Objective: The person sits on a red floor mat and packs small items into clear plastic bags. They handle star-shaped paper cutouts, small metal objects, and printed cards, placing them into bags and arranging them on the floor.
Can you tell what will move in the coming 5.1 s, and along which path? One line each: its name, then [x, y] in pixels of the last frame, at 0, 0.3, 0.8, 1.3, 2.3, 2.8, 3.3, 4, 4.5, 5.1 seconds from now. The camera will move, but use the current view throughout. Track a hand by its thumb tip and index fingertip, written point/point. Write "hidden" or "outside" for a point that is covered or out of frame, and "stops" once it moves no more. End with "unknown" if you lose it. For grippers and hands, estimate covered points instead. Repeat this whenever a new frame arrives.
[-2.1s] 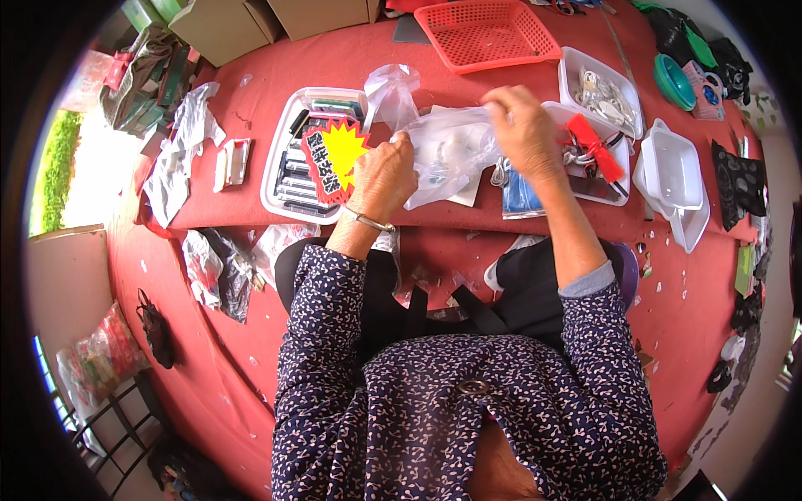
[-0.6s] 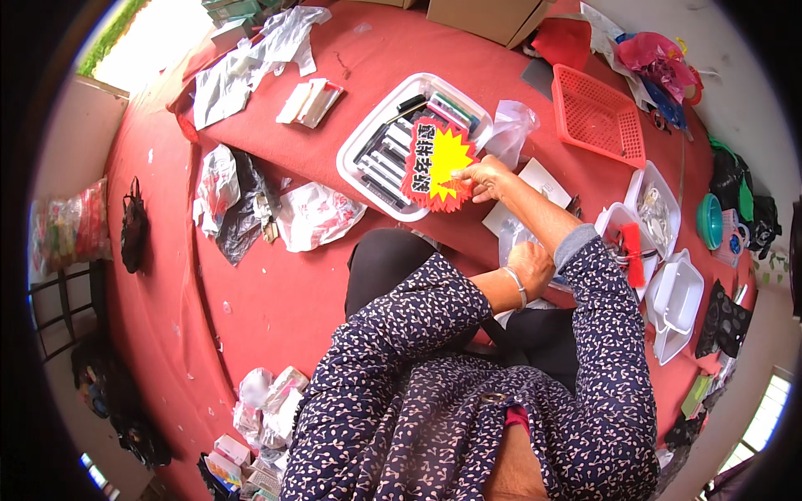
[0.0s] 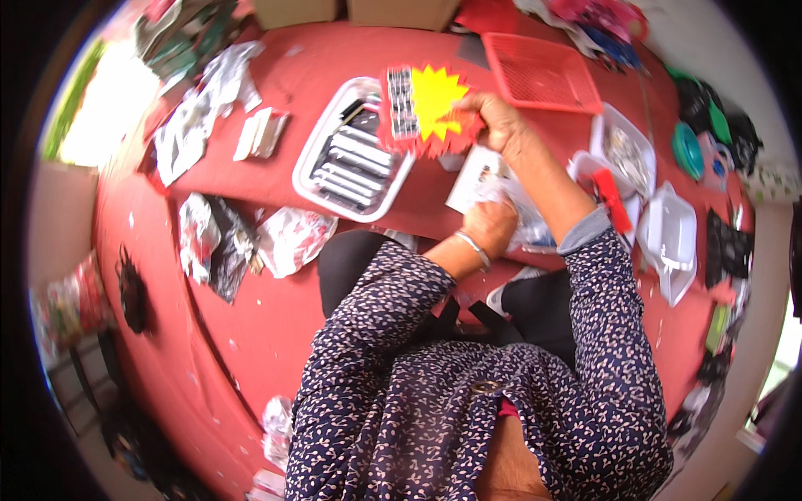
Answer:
stack of red and yellow starburst paper signs: [429, 110] [616, 212] [531, 235] [539, 220] [550, 201] [564, 184] [569, 186] [504, 178] [474, 203] [490, 212]
clear plastic bag: [511, 204] [521, 211] [521, 199] [515, 194] [534, 166] [543, 177] [540, 192] [499, 179] [471, 190] [477, 201]
left hand: [499, 222]/[499, 197] [492, 217]/[494, 172] [482, 230]/[506, 170] [469, 208]/[497, 163] [493, 203]/[516, 183] [523, 234]/[523, 230] [500, 281]/[504, 277] [495, 141]/[482, 128] [482, 125]/[469, 124] [450, 134]/[448, 140]
right hand: [455, 102]/[443, 97] [623, 222]/[606, 198] [538, 239]/[532, 232] [537, 223]/[537, 212] [543, 208]/[544, 202] [556, 196]/[554, 194] [551, 195]/[547, 190] [495, 191]/[499, 185] [479, 204]/[476, 199] [504, 203]/[509, 198]

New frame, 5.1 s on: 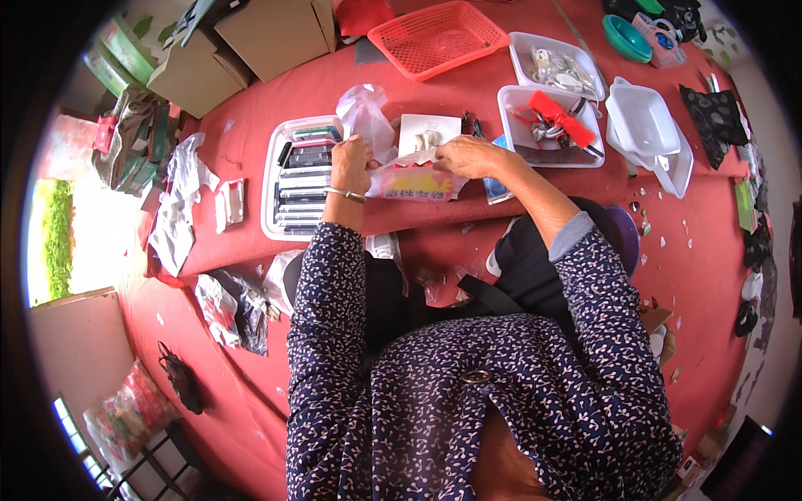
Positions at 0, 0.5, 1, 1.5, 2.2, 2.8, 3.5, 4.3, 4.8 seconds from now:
stack of red and yellow starburst paper signs: [419, 184] [422, 184] [447, 160] hidden hidden hidden [436, 169] [444, 168] [450, 168]
clear plastic bag: [416, 180] [415, 185] [434, 163] [459, 180] [428, 181] [446, 132] [431, 165] [444, 194] [446, 161]
left hand: [363, 134]/[363, 140] [383, 141]/[392, 131] [407, 144]/[409, 127] [473, 162]/[470, 141] [417, 116]/[426, 124] [433, 123]/[428, 106] [415, 111]/[419, 96] [438, 113]/[415, 84] [447, 132]/[451, 111]
right hand: [443, 170]/[449, 163] [445, 169]/[452, 171] [462, 138]/[466, 137] [447, 144]/[450, 140] [431, 156]/[416, 133] [456, 123]/[439, 120] [425, 135]/[425, 149] [410, 191]/[397, 182] [448, 113]/[434, 130]

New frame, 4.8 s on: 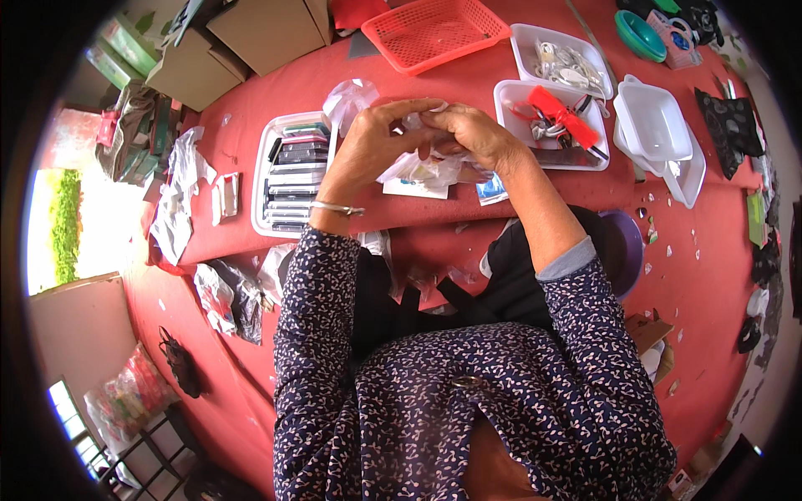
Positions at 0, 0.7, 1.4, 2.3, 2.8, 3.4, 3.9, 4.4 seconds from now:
stack of red and yellow starburst paper signs: [426, 173] hidden hidden hidden [444, 156] [444, 153] [428, 130] [424, 171]
clear plastic bag: [422, 165] [436, 123] [433, 147] [422, 160] [440, 151] [442, 146] [426, 127] [422, 169]
left hand: [423, 134]/[429, 111] [418, 120]/[411, 127] [429, 128]/[428, 138] [412, 123]/[416, 137] [403, 126]/[411, 116] [415, 112]/[419, 137] [394, 105]/[395, 115] [421, 113]/[410, 118]
right hand: [424, 113]/[411, 132] [439, 93]/[425, 103] [430, 106]/[430, 107] [425, 124]/[428, 112] [435, 124]/[424, 111] [439, 105]/[432, 116] [445, 108]/[446, 102] [423, 122]/[433, 121]

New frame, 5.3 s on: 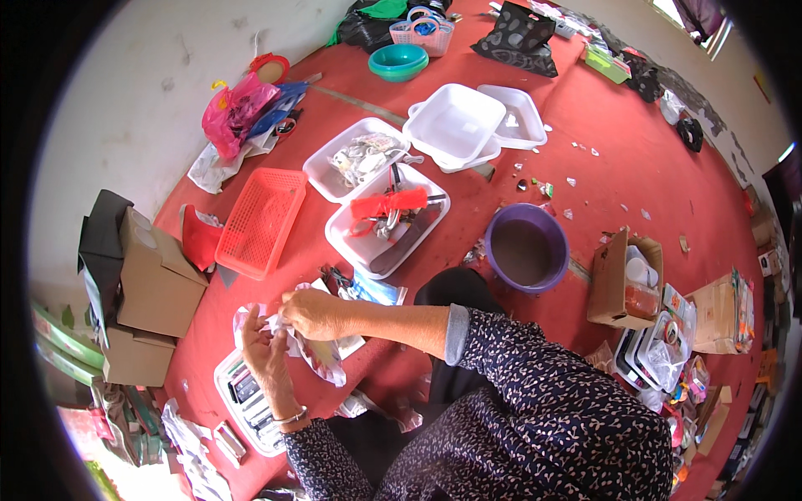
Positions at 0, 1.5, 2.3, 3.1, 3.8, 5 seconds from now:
clear plastic bag: [318, 354] [317, 345] [319, 351] [340, 353] [312, 361] [311, 356]
left hand: [279, 328]/[257, 309] [292, 315]/[299, 319] [285, 325]/[286, 324] [278, 331]/[281, 332] [284, 337]/[285, 337] [296, 327]/[300, 324]
right hand: [294, 327]/[295, 322] [282, 312]/[283, 300] [289, 316]/[280, 316] [285, 335]/[276, 319] [286, 342]/[282, 333] [291, 324]/[288, 318]

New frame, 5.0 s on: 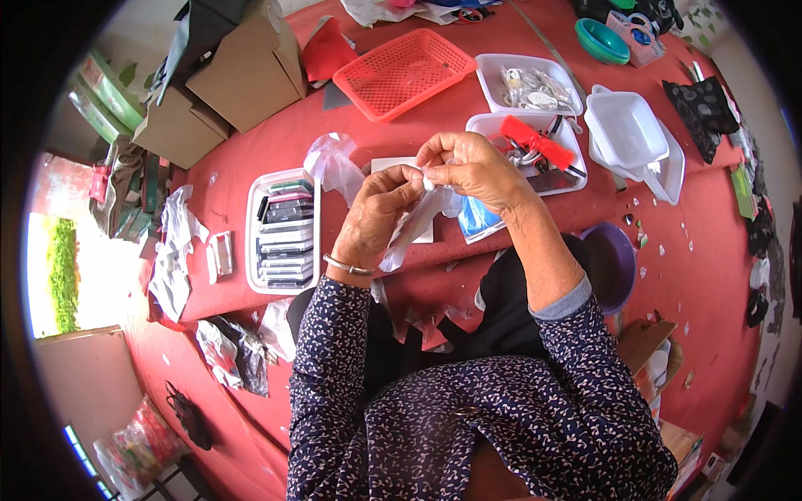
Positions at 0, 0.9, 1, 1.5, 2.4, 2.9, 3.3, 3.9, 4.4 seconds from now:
stack of red and yellow starburst paper signs: [411, 228] [416, 223] [416, 223] [406, 207] [409, 152] [433, 139] [445, 140] [386, 139] [362, 161]
clear plastic bag: [416, 219] [415, 213] [417, 212] [406, 190] [396, 151] [423, 133] [437, 134] [379, 140] [359, 160]
left hand: [420, 181]/[425, 181] [404, 163]/[407, 169] [402, 161]/[405, 169] [376, 161]/[379, 167] [368, 171]/[370, 160] [402, 173]/[408, 170] [415, 171]/[423, 178] [373, 170]/[374, 171] [340, 183]/[345, 176]
right hand: [428, 173]/[424, 166] [415, 164]/[419, 167] [417, 162]/[418, 166] [418, 164]/[418, 170] [452, 138]/[439, 140] [457, 132]/[457, 123] [470, 123]/[467, 117] [422, 156]/[415, 157] [399, 185]/[393, 177]

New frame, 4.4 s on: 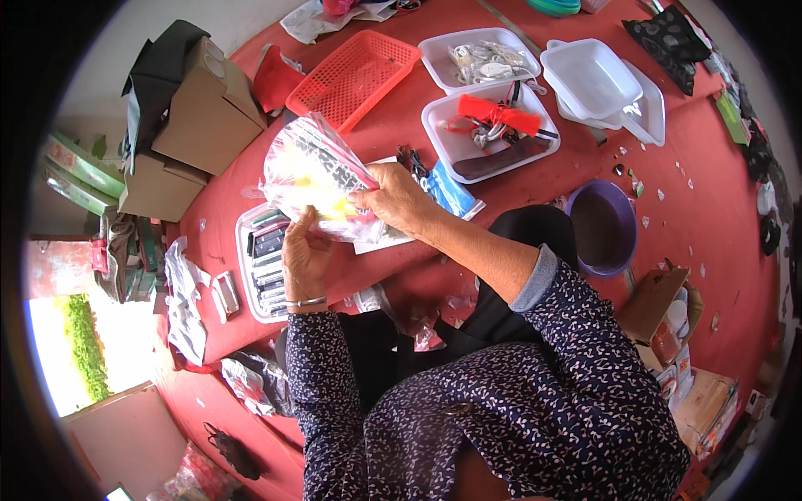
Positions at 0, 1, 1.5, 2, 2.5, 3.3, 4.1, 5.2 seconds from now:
stack of red and yellow starburst paper signs: [320, 182] [211, 335] [253, 298] [260, 268] [267, 260] stops
clear plastic bag: [317, 182] [210, 340] [251, 302] [258, 270] [266, 260] stops
crumpled white cloth: [370, 217] [370, 217] [370, 217] [370, 217] [370, 217] [370, 217] [370, 217] [358, 179]
left hand: [306, 207]/[311, 198] [223, 349]/[221, 336] [272, 291]/[273, 287] [290, 269]/[280, 261] [299, 276]/[259, 251] [276, 258]/[246, 248] [298, 226]/[293, 213] [328, 168]/[357, 158]
right hand: [356, 197]/[351, 190] [388, 146]/[382, 150] [388, 154]/[382, 159] [390, 155]/[383, 161] [380, 164]/[376, 170] [385, 159]/[379, 166] [437, 95]/[429, 104] [365, 187]/[368, 158]

